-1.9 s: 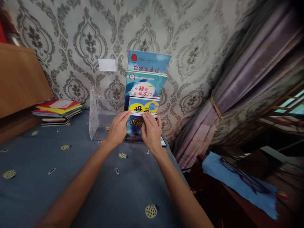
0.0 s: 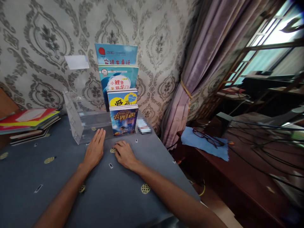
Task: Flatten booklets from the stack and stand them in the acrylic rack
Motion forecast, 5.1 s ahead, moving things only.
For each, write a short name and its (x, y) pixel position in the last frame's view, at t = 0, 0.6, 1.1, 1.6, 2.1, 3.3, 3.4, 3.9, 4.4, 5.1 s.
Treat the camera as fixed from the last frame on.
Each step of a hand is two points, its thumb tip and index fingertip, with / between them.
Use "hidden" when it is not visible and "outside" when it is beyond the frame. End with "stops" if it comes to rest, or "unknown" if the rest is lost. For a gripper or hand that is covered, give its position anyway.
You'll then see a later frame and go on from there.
red booklet with pale pink text panel: (28, 116) (28, 116) (28, 116) (28, 116) (28, 116) (28, 116) (28, 116) (30, 114) (29, 115) (21, 122)
left hand: (100, 143)/(106, 131) (93, 148)/(100, 139) (93, 148)/(100, 143) (92, 147)/(98, 142) (79, 143)/(87, 136) (42, 122)/(42, 120) (40, 122)/(41, 120) (42, 119)/(40, 118) (42, 118)/(43, 121) (14, 137)/(16, 131)
right hand: (116, 151)/(112, 149) (96, 161)/(96, 158) (96, 160)/(95, 158) (98, 158)/(95, 159) stops

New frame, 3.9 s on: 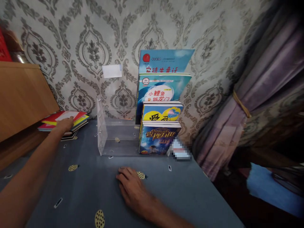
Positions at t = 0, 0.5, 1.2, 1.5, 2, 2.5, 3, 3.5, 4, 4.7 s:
red booklet with pale pink text panel: (65, 117) (65, 117) (57, 123) (56, 123) (54, 127) (52, 136) (51, 142) (53, 156) (63, 177) (64, 176)
left hand: (73, 122)/(72, 121) (73, 122)/(73, 124) (50, 137)/(52, 131) (52, 133)/(58, 126) (55, 142)/(57, 132) (52, 154)/(54, 142) (49, 160)/(52, 149) (48, 181)/(56, 164) (61, 175)/(64, 172) (59, 159)/(57, 156)

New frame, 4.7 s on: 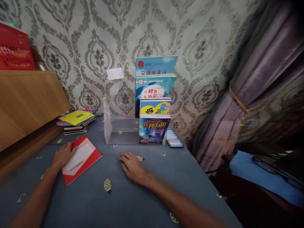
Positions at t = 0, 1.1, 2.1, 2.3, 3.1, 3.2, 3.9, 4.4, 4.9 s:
red booklet with pale pink text panel: (79, 159) (89, 175) (95, 181) (98, 182) (119, 185) (122, 185) (136, 181) (137, 180) (138, 177)
left hand: (76, 146)/(73, 144) (87, 156)/(87, 150) (98, 160)/(100, 152) (103, 161)/(105, 153) (121, 163)/(122, 154) (123, 163)/(124, 154) (136, 160)/(137, 152) (135, 158)/(136, 151) (135, 156)/(137, 150)
right hand: (123, 164)/(119, 162) (143, 166)/(137, 166) (144, 165)/(139, 162) (144, 166)/(139, 162) (147, 164)/(142, 160) (148, 163)/(142, 159) (151, 159)/(146, 154) (149, 159)/(144, 153) (149, 157)/(145, 150)

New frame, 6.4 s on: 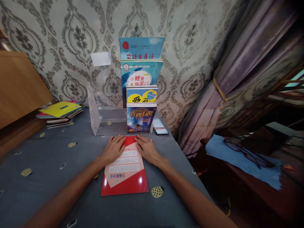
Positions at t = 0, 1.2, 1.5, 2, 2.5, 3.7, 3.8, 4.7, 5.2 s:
red booklet with pale pink text panel: (125, 163) (127, 163) (127, 163) (127, 162) (126, 164) (124, 165) (123, 166) (119, 166) (118, 165)
left hand: (123, 145)/(126, 139) (127, 143)/(130, 140) (128, 143)/(132, 139) (128, 143)/(131, 139) (128, 145)/(132, 140) (136, 146)/(132, 143) (141, 147)/(133, 144) (141, 150)/(136, 146) (141, 150)/(136, 145)
right hand: (137, 144)/(133, 139) (144, 142)/(138, 135) (143, 144)/(136, 136) (138, 145)/(136, 138) (146, 143)/(138, 137) (145, 143)/(140, 139) stops

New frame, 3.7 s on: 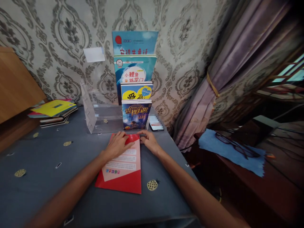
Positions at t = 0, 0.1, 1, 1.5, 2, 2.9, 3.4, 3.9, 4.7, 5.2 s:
red booklet with pale pink text panel: (121, 161) (120, 162) (116, 162) (115, 162) stops
left hand: (133, 142)/(129, 140) (137, 143)/(129, 141) (137, 146)/(132, 143) (137, 146)/(133, 142) (137, 147)/(132, 142) (135, 145)/(131, 145) stops

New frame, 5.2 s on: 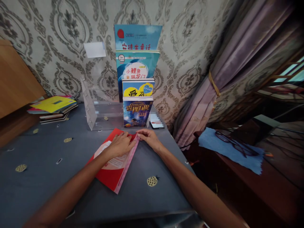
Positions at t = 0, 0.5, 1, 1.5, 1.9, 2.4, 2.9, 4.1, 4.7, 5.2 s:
red booklet with pale pink text panel: (114, 158) (113, 158) (115, 158) (120, 155) (122, 151) (122, 149) (122, 149) (121, 149) (122, 150) (121, 152)
left hand: (136, 141)/(132, 142) (136, 140)/(133, 141) (135, 149)/(131, 141) (136, 143)/(132, 134) (133, 138)/(129, 131) (135, 182)/(136, 158) (132, 172)/(135, 164) (130, 171)/(135, 165) (136, 164)/(140, 159) (135, 138)/(137, 135)
right hand: (137, 135)/(136, 133) (137, 136)/(136, 133) (138, 136)/(135, 135) (137, 136)/(134, 133) (137, 138)/(132, 135) (136, 138)/(132, 133) (140, 159)/(133, 158) (139, 173)/(137, 171) (142, 177)/(135, 176) (142, 179)/(135, 176)

